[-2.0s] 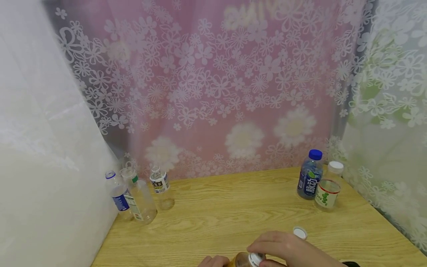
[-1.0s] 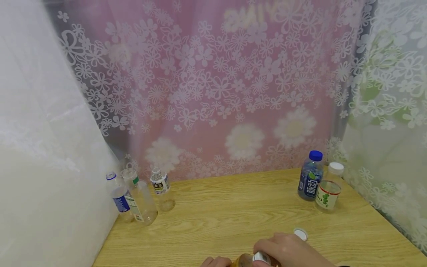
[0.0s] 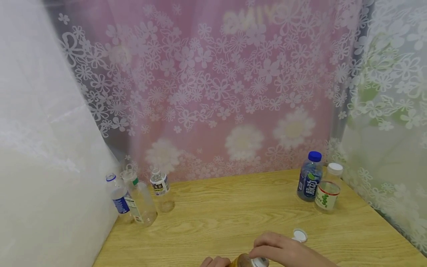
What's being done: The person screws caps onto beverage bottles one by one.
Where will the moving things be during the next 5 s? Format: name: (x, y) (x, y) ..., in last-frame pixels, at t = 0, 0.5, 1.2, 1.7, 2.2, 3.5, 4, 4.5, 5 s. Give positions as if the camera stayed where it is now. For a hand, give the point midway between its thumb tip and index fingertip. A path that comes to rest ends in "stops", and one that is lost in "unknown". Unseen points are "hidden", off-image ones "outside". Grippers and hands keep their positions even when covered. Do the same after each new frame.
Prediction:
right hand: (258, 265) (256, 264) (260, 266) (262, 265) (260, 265) outside (262, 263) (269, 266) (262, 266)

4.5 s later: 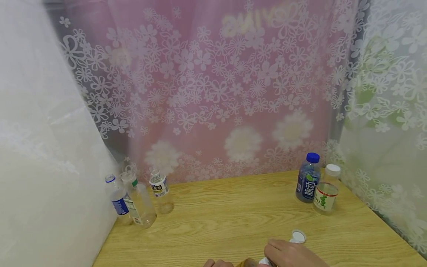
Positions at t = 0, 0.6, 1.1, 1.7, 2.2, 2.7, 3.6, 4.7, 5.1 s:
tea bottle with yellow and red label: (248, 263) (244, 263) (245, 262) (245, 262) (246, 263) (245, 263) (244, 263) (243, 260) (245, 255)
small white cap with printed top: (265, 262) (261, 264) (262, 264) (263, 261) (264, 261) (264, 260) (263, 261) (260, 257) (264, 245)
right hand: (268, 266) (260, 266) (261, 266) (260, 265) (262, 264) (264, 262) (260, 264) (256, 256) (261, 243)

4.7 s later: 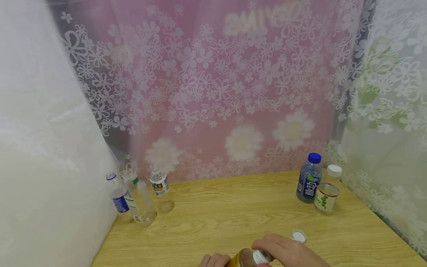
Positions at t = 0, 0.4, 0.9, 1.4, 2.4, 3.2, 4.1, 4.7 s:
tea bottle with yellow and red label: (244, 260) (246, 255) (282, 224) (307, 199) (306, 195) stops
small white cap with printed top: (262, 257) (265, 245) (299, 202) (320, 176) (313, 174) stops
left hand: (238, 264) (236, 257) (234, 259) (228, 260) (223, 262) (222, 262) (222, 262) (220, 259)
right hand: (257, 256) (262, 243) (295, 203) (315, 178) (309, 175) (307, 175) (282, 212) (266, 231)

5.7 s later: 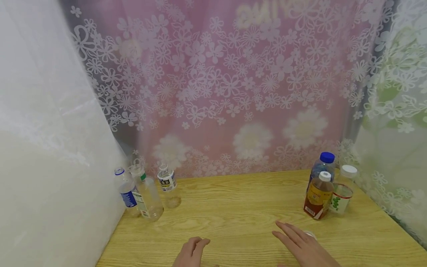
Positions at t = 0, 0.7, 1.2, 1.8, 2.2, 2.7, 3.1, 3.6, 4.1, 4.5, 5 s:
large clear bottle with green and white label: (147, 195) (147, 195) (147, 195) (147, 195) (147, 195) (148, 193) (148, 194) (147, 197) (152, 196) (164, 199) (186, 212)
left hand: (217, 250) (153, 206) (144, 197) (146, 198) (147, 198) (147, 199) (148, 202) (147, 205) (157, 202) (168, 207) (187, 218)
right hand: (275, 248) (278, 250) (282, 251) (284, 253) (285, 254) (286, 255) (288, 255) (290, 257) (293, 257) (294, 257) (298, 254)

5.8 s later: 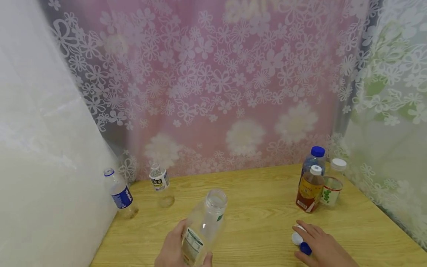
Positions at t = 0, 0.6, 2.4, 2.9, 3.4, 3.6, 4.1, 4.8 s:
large clear bottle with green and white label: (202, 230) (204, 231) (213, 234) (221, 238) (230, 242) (234, 243) (241, 247) (246, 250)
wide white cap: (300, 229) (300, 229) (304, 229) (297, 231) (288, 231) (285, 229) (284, 227) (277, 238)
left hand: (209, 236) (207, 238) (212, 242) (214, 247) (222, 251) (226, 252) (231, 255) (235, 254)
right hand: (295, 241) (301, 232) (296, 231) (288, 233) (281, 230) (279, 227) (281, 226) (274, 232)

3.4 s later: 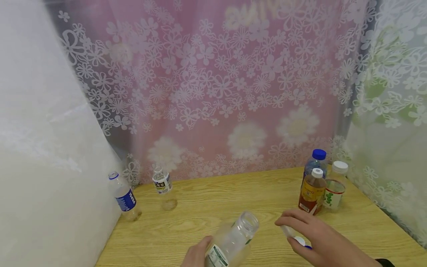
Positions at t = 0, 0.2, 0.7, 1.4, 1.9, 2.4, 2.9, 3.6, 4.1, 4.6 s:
large clear bottle with green and white label: (232, 243) (235, 245) (242, 248) (247, 252) (247, 255) (246, 257) (247, 257) (249, 257) stops
wide white cap: (288, 231) (283, 229) (282, 225) (275, 236) (276, 246) (278, 253) (279, 252) (282, 252) (282, 254) (285, 252)
left hand: (223, 253) (227, 254) (233, 256) (236, 256) (235, 257) (234, 259) (235, 261) (236, 264) (236, 264) (239, 266)
right hand: (281, 232) (279, 228) (281, 227) (274, 233) (274, 243) (278, 251) (279, 249) (282, 250) (283, 254) (280, 249)

